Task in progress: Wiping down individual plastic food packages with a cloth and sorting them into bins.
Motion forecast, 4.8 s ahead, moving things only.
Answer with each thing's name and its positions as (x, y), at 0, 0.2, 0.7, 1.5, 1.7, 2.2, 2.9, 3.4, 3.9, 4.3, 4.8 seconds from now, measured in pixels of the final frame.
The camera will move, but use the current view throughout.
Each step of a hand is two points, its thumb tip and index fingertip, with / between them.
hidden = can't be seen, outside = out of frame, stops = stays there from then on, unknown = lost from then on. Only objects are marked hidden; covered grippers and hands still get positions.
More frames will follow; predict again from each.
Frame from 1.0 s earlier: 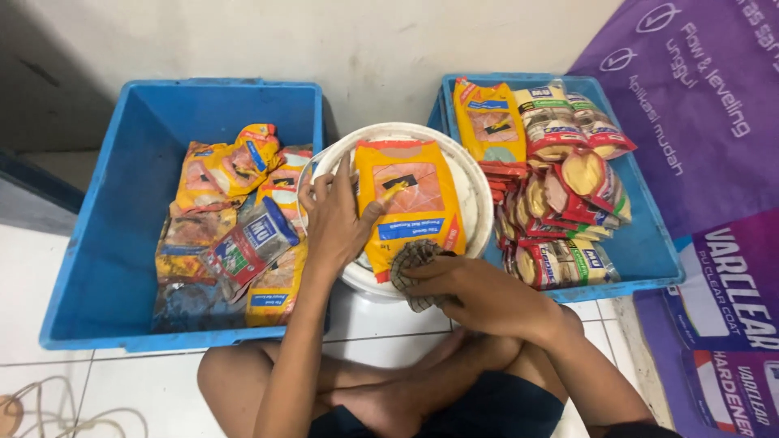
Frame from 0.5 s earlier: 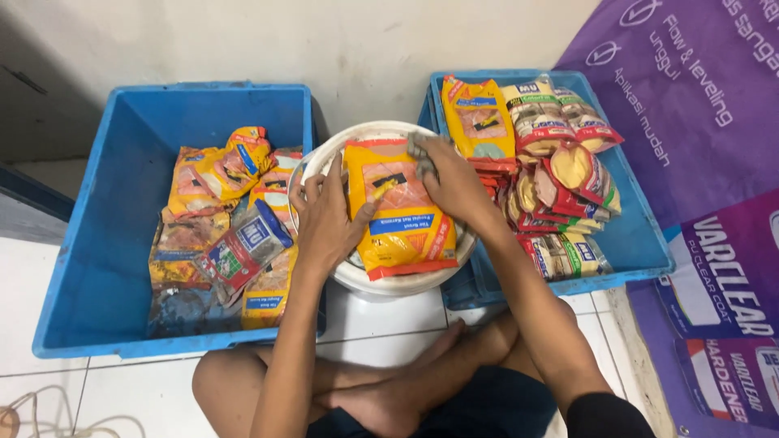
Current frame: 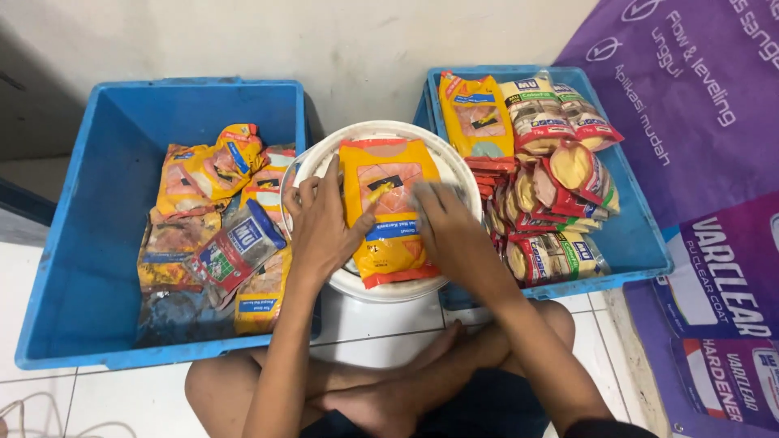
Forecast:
grey checked cloth: (436, 197) (418, 153) (435, 189) (389, 159) (394, 177) (431, 249) (407, 258) (372, 150) (351, 234) (341, 192) (340, 194)
left hand: (379, 207)/(339, 157) (378, 208)/(338, 159) (386, 219)/(345, 161) (377, 212)/(341, 156) (365, 214)/(340, 155) (364, 209)/(342, 156) (368, 215)/(341, 159) (358, 209)/(322, 152) (331, 218)/(311, 150) (331, 216)/(306, 152) (322, 217)/(306, 152)
right hand: (421, 219)/(411, 186) (419, 178)/(409, 145) (420, 205)/(414, 171) (387, 180)/(368, 150) (384, 201)/(372, 175) (445, 294)/(411, 268) (426, 299)/(390, 286) (378, 167)/(352, 141) (367, 263)/(342, 250) (346, 223)/(330, 209) (350, 218)/(331, 209)

